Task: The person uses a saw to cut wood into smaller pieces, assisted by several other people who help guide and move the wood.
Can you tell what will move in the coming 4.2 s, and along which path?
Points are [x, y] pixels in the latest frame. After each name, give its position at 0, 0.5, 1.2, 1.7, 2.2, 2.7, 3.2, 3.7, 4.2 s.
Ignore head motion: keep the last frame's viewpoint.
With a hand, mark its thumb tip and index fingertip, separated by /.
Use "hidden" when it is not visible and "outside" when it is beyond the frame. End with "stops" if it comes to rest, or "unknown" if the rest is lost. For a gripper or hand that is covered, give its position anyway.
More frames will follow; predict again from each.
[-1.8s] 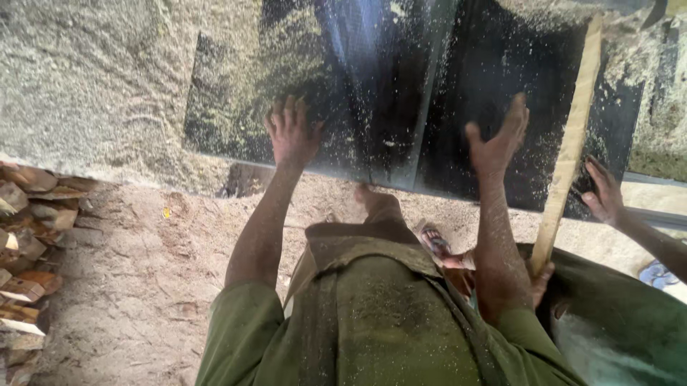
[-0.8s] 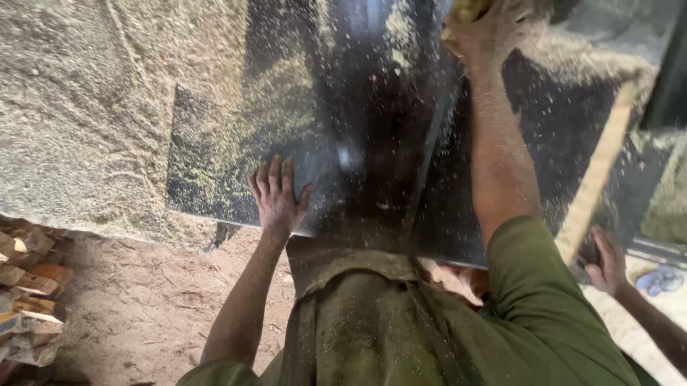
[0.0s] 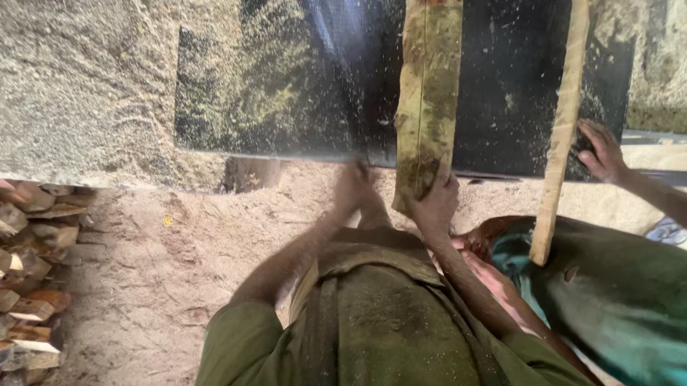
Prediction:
bark-faced plank with a red knot: [438, 102] [430, 117] [435, 111] [351, 158] [303, 136] [216, 75] outside stops
thin wood strip with black spots: [411, 102] [390, 110] [549, 89] stops
left hand: [377, 170]/[365, 157] [387, 203]/[367, 180] [422, 221]/[405, 187] [286, 178]/[295, 141] [307, 255]/[272, 234] outside/[151, 1] [431, 44]/outside outside outside
right hand: [405, 185]/[449, 160] [397, 150]/[414, 125] [400, 131]/[458, 87] [394, 186]/[374, 165] [303, 146]/[261, 123] [395, 183]/[391, 143] [405, 172]/[412, 142] outside outside

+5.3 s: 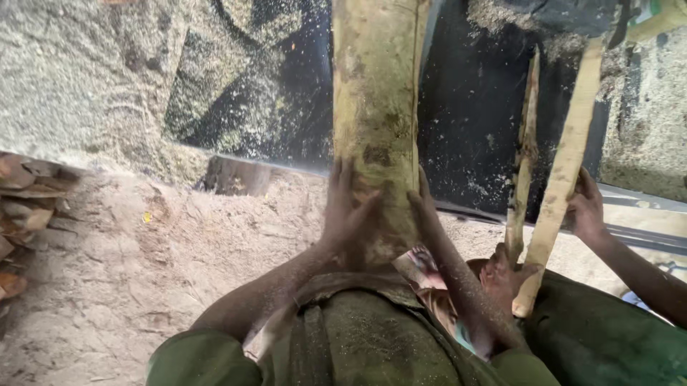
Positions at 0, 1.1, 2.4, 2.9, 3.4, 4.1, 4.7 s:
thick log with a reddish end: [376, 123] [357, 25] hidden hidden hidden hidden hidden
narrow timber with orange knots: hidden hidden hidden hidden hidden [413, 25] [380, 119]
left hand: [377, 193]/[346, 154] [396, 174]/[405, 145] [298, 119]/[274, 97] [297, 116]/[270, 95] [301, 119]/[276, 95] [412, 51]/[398, 24] [366, 223]/[352, 215]
right hand: [408, 193]/[420, 165] [455, 117]/[451, 100] [427, 137]/[443, 116] [425, 134]/[442, 112] [421, 141]/[438, 118] [408, 35]/[440, 8] [378, 220]/[402, 199]

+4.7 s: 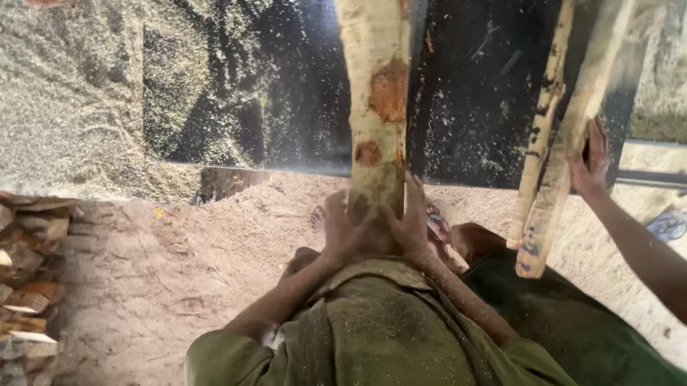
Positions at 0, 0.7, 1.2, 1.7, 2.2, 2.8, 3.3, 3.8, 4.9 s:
narrow timber with orange knots: [378, 107] outside outside outside outside outside outside [353, 103] [232, 150]
thin pale wood offcut: hidden hidden hidden hidden hidden outside [407, 15] [347, 124] [471, 160]
left hand: [375, 207]/[360, 198] [360, 53]/[328, 22] [294, 240]/[278, 242] [259, 202]/[236, 196] [259, 95]/[223, 82] [253, 117]/[225, 106] [252, 123]/[226, 111] [330, 102]/[307, 61] [321, 187]/[322, 181]
right hand: [387, 203]/[411, 177] [506, 161]/[526, 149] [443, 130]/[466, 100] [416, 120]/[435, 99] [408, 141]/[429, 117] outside [411, 4]/outside [402, 157]/[392, 123] [505, 81]/[523, 49]

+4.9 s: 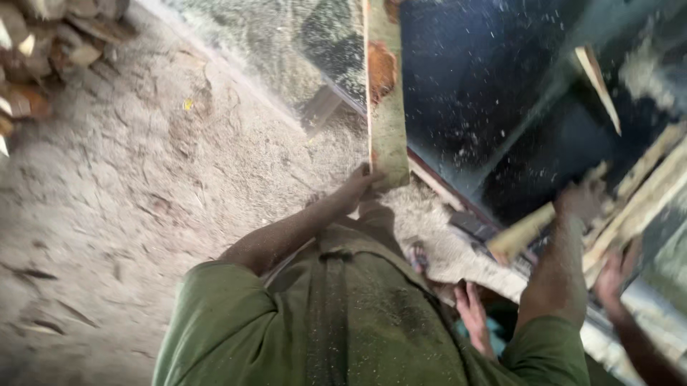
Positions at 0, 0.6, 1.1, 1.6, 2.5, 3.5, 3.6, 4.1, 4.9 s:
thick log with a reddish end: [653, 19] [653, 19] [653, 19] [653, 19] [653, 19] [653, 19] [653, 19] [667, 29] [607, 108]
narrow timber with orange knots: [384, 86] [359, 99] [354, 94] [291, 194] hidden hidden hidden hidden hidden
wide bark-covered slab: hidden hidden hidden hidden hidden hidden hidden [592, 42] [540, 102]
thin pale wood offcut: [542, 218] [539, 266] [539, 266] hidden hidden hidden hidden hidden hidden
left hand: [384, 171]/[380, 167] [338, 161]/[363, 158] [331, 151]/[354, 147] [210, 273]/[234, 267] unknown
right hand: [574, 181]/[602, 165] [403, 172]/[436, 147] [408, 167]/[440, 143] [303, 161]/[292, 162] [410, 189]/[423, 164] [502, 165]/[526, 148] [543, 143]/[574, 128] [636, 28]/[628, 43] [538, 148]/[591, 134]

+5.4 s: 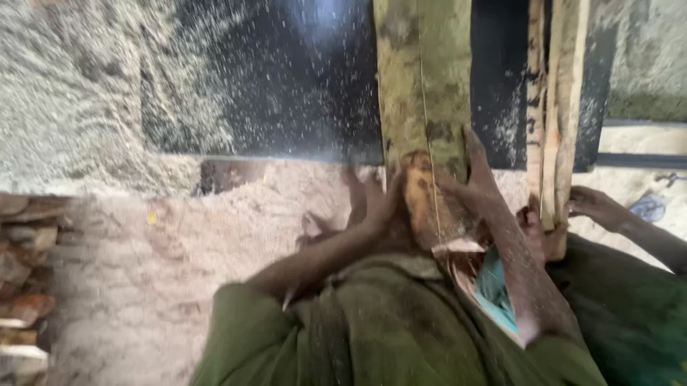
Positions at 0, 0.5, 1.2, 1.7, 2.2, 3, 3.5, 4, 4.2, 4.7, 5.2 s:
thick log with a reddish end: [440, 113] [437, 128] [452, 100] [372, 37] hidden hidden hidden hidden hidden hidden outside
wide bark-covered slab: [401, 113] [344, 117] [252, 126] [254, 123] [281, 135] [367, 147] [238, 200] [244, 40] outside outside outside
left hand: [402, 165]/[383, 158] [338, 168]/[351, 164] [267, 196]/[289, 190] [264, 187]/[288, 184] [290, 163]/[291, 171] [363, 136]/[368, 139] [224, 214]/[251, 207] [255, 83]/[277, 70] [310, 55]/[309, 48] [274, 108]/[245, 99] [265, 101]/[235, 93]
right hand: [436, 183]/[469, 121] [424, 206]/[463, 152] [560, 190]/[548, 179] [431, 35]/[434, 32] [318, 151]/[317, 146] [432, 222]/[447, 210] [387, 194]/[396, 157] outside outside [417, 119]/[435, 93] [407, 114]/[428, 89]

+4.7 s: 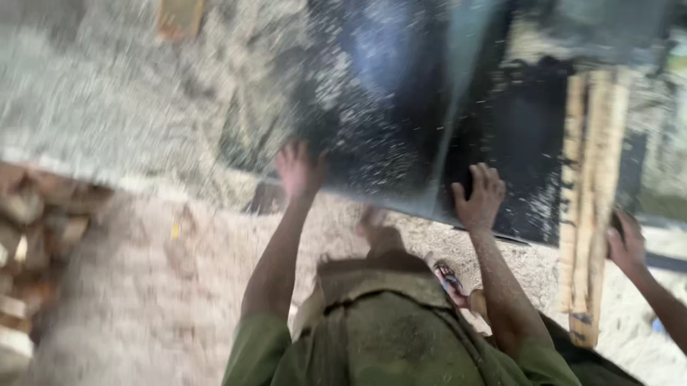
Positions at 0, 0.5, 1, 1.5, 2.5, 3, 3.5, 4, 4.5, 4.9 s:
mossy timber with a saw cut: hidden hidden hidden outside [488, 27] [482, 19] [484, 30] [481, 66] [468, 128] [452, 206]
left hand: [326, 150]/[303, 139] [320, 142]/[296, 131] [317, 145]/[295, 136] [317, 144]/[292, 134] [307, 168]/[287, 159] [306, 175]/[287, 165] [453, 111]/[437, 74] [456, 143]/[443, 100] [444, 218]/[429, 172] [423, 261]/[414, 249]
right hand: [454, 183]/[474, 163] [446, 177]/[469, 159] [445, 179]/[466, 161] [444, 177]/[467, 159] [458, 43]/[517, 12] [455, 28]/outside [455, 28]/outside [447, 85]/[504, 47] [433, 166]/[482, 136] [434, 257]/[474, 239]

